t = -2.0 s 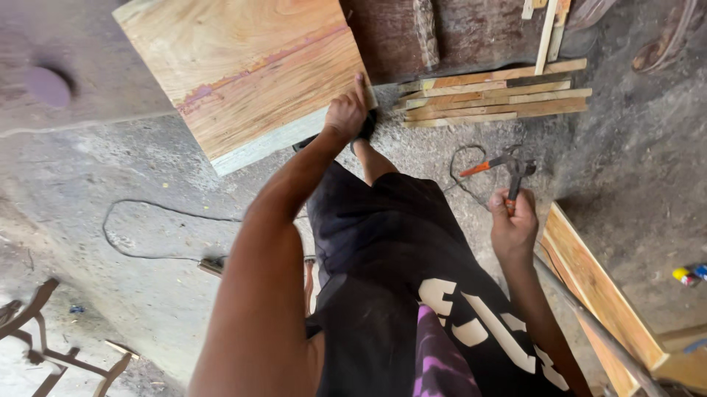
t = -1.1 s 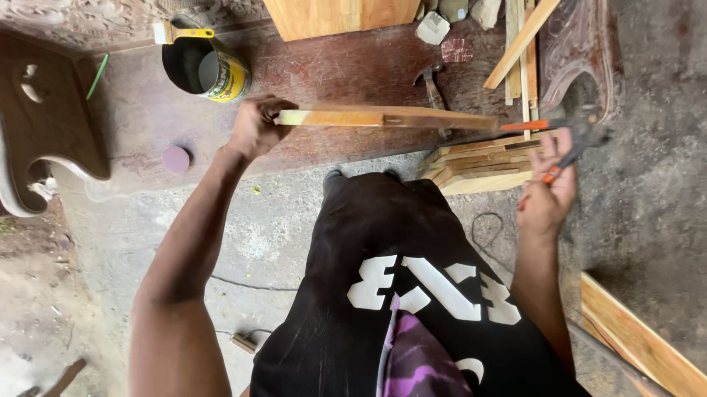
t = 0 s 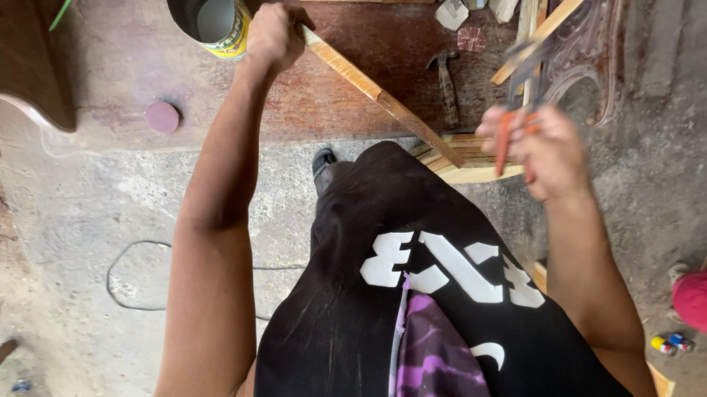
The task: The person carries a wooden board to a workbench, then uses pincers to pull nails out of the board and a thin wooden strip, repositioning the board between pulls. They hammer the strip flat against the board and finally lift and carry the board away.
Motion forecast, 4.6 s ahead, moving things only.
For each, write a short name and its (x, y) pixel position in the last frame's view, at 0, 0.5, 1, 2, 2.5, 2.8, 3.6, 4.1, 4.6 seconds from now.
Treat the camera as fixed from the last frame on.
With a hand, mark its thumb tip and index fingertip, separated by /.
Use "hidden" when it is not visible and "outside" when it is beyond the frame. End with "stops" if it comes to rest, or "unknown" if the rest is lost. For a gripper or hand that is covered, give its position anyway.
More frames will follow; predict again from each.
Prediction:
orange-handled pincers: (519, 110) (434, 123) (425, 99) (452, 78) (457, 84) (461, 87) (424, 15) (407, 47) (390, 55)
wooden board with pink streak: (381, 99) (380, 87) (379, 75) (403, 69) (404, 64) (401, 62) (386, 58) (377, 65) (366, 61)
right hand: (515, 135)/(507, 118) (443, 142)/(434, 136) (442, 115)/(453, 116) (471, 108)/(471, 103) (473, 112)/(472, 101) (472, 114)/(473, 105) (432, 52)/(435, 41) (395, 84)/(414, 56) (388, 99)/(400, 73)

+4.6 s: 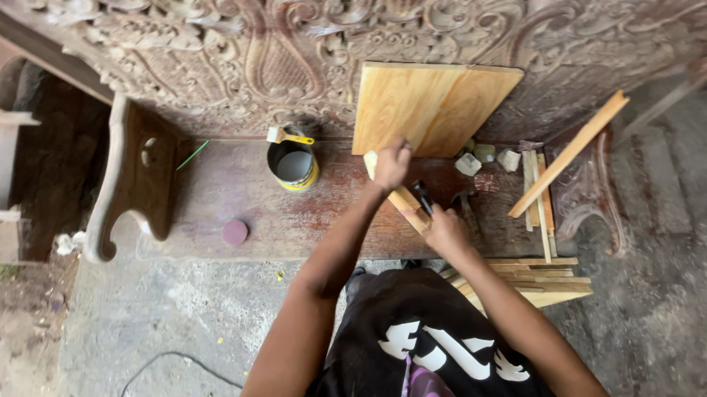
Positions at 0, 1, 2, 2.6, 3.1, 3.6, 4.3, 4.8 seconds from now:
orange-handled pincers: (424, 200) (436, 194) (511, 265) outside (589, 392) (538, 353) (539, 352) (544, 346)
wooden board with pink streak: (407, 203) (421, 204) (483, 275) outside (550, 373) (523, 308) stops
wooden board with nailed strips: (429, 108) (429, 108) (429, 108) (429, 108) (429, 108) (429, 108) (429, 108) (430, 127)
left hand: (408, 141)/(409, 142) (344, 237)/(350, 247) (375, 247)/(383, 257) (450, 285)/(451, 299) (409, 297)/(412, 310) (413, 298)/(418, 305) (425, 239)/(428, 243) (441, 107)/(427, 97)
right hand: (423, 230)/(432, 212) (438, 215)/(446, 198) (518, 293)/(534, 279) outside (565, 375)/(574, 386) (520, 344)/(522, 346) (515, 360)/(515, 364) (518, 359)/(519, 357)

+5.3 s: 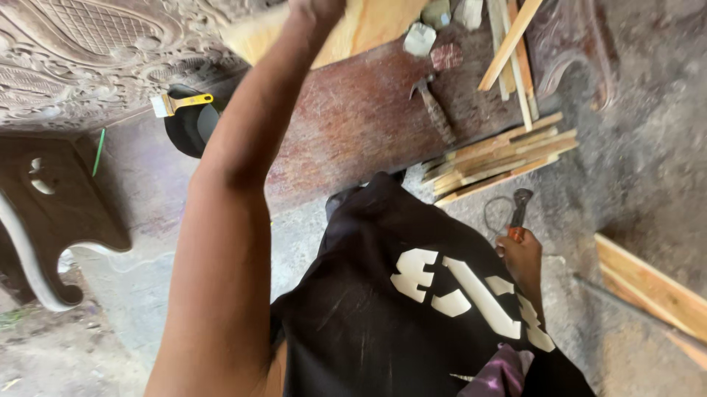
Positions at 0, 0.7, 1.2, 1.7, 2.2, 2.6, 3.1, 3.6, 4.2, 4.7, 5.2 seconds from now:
orange-handled pincers: (518, 216) (452, 164) (442, 150) (427, 141) (428, 146) (442, 140) (430, 127) (438, 136) (368, 69) (365, 74) (415, 120)
wooden board with nailed strips: (337, 28) (352, 111) (340, 116) (338, 121) (343, 120) (348, 115) (335, 113) (339, 115) (333, 112) (334, 111) (325, 123)
left hand: (339, 15)/(333, 24) (356, 120)/(339, 108) (356, 122)/(336, 122) (352, 128)/(342, 124) (351, 121)/(345, 112) (371, 130)/(347, 113) (367, 63)/(348, 62) (355, 54)/(337, 60) (341, 33)/(345, 36) (319, 17)/(326, 29) (280, 51)/(294, 69)
right hand: (500, 239)/(504, 233) (470, 188)/(464, 176) (454, 171)/(460, 158) (444, 160)/(445, 144) (459, 174)/(455, 156) (473, 166)/(466, 153) (459, 155)/(452, 137) (453, 157)/(455, 152) (379, 98)/(375, 95) (383, 106)/(383, 105) (417, 148)/(430, 137)

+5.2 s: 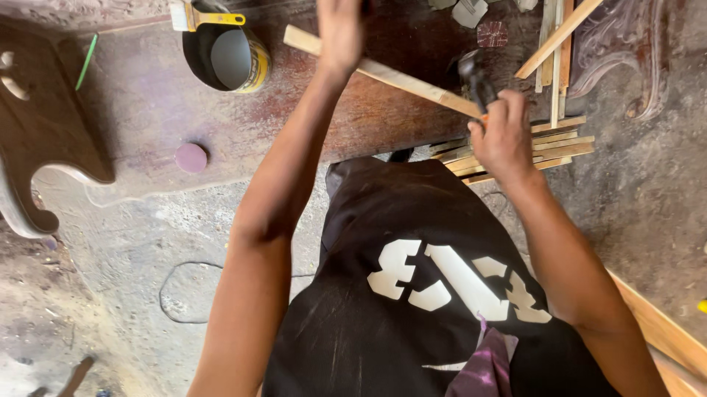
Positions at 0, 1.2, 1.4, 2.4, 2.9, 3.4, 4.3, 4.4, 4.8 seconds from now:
orange-handled pincers: (478, 90) (444, 198) (432, 187) (437, 140) (433, 102) (484, 60) (448, 134) (444, 132) (449, 144)
wooden board with nailed strips: (384, 74) (357, 155) (357, 154) (362, 113) (363, 108) (405, 94) stops
left hand: outside/(364, 2) (358, 197)/(355, 214) (358, 197)/(356, 214) (311, 94)/(293, 92) (304, 91)/(283, 99) (323, 168)/(312, 157) (337, 169)/(319, 172) (344, 168)/(325, 170) (380, 133)/(368, 133)
right hand: (471, 122)/(491, 112) (447, 212)/(449, 212) (437, 205)/(437, 198) (430, 158)/(435, 150) (421, 124)/(428, 116) (468, 83)/(479, 67) (448, 159)/(448, 149) (445, 158)/(444, 149) (452, 166)/(450, 156)

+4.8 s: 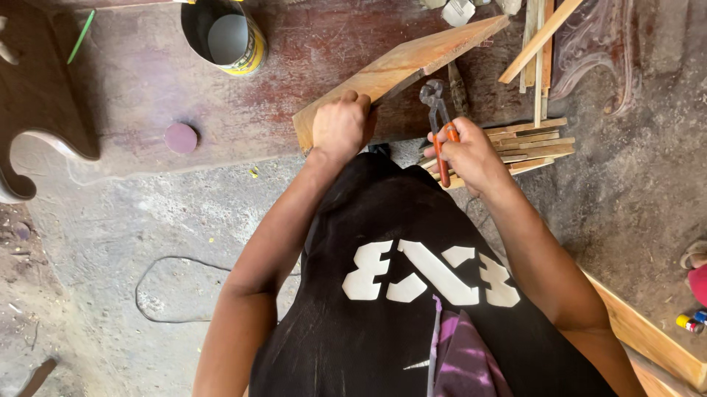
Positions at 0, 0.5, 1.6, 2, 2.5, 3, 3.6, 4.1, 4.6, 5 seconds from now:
orange-handled pincers: (440, 124) (434, 114) (437, 119) (445, 115) (418, 100) (439, 98) (399, 96) (382, 103) (438, 122) (458, 163)
wooden board with nailed strips: (395, 73) (388, 72) (390, 74) (384, 77) (387, 58) (385, 65) (377, 47) (381, 44) (363, 47) (366, 58)
left hand: (373, 112)/(361, 112) (375, 110)/(362, 108) (375, 119)/(366, 115) (388, 121)/(384, 117) (374, 103)/(370, 95) (379, 107)/(375, 101) (361, 70)/(354, 77) (336, 48)/(332, 64) (300, 17)/(295, 35) (348, 68)/(326, 72)
right hand: (443, 145)/(440, 136) (441, 138)/(436, 128) (447, 132)/(444, 126) (452, 132)/(452, 124) (413, 118)/(417, 112) (447, 107)/(449, 102) (403, 133)/(401, 123) (400, 131)/(397, 117) (438, 148)/(435, 139) (452, 178)/(448, 173)

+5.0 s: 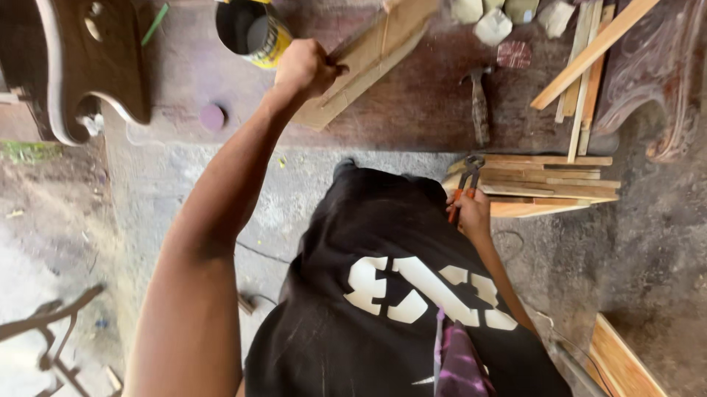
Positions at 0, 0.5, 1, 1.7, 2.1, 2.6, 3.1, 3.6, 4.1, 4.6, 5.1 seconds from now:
orange-handled pincers: (466, 185) (459, 222) (403, 185) (404, 93) (403, 85) (387, 120) (401, 89) (404, 81) (403, 96) (398, 127) (405, 95)
wooden board with nailed strips: (365, 61) (369, 106) (375, 135) (378, 110) (382, 110) (381, 106) (385, 112) (382, 110) (382, 110) (386, 111) (387, 112)
left hand: (345, 68)/(325, 70) (308, 125)/(302, 138) (303, 138)/(302, 145) (343, 85)/(343, 97) (353, 85)/(350, 82) (355, 89)/(351, 90) stops
right hand: (457, 200)/(454, 194) (455, 238)/(454, 230) (402, 203)/(400, 193) (407, 102)/(404, 100) (405, 85)/(404, 90) (388, 139)/(389, 132) (407, 100)/(404, 97) (412, 83)/(409, 83) (405, 116)/(406, 107) (400, 146)/(402, 138) (410, 111)/(409, 103)

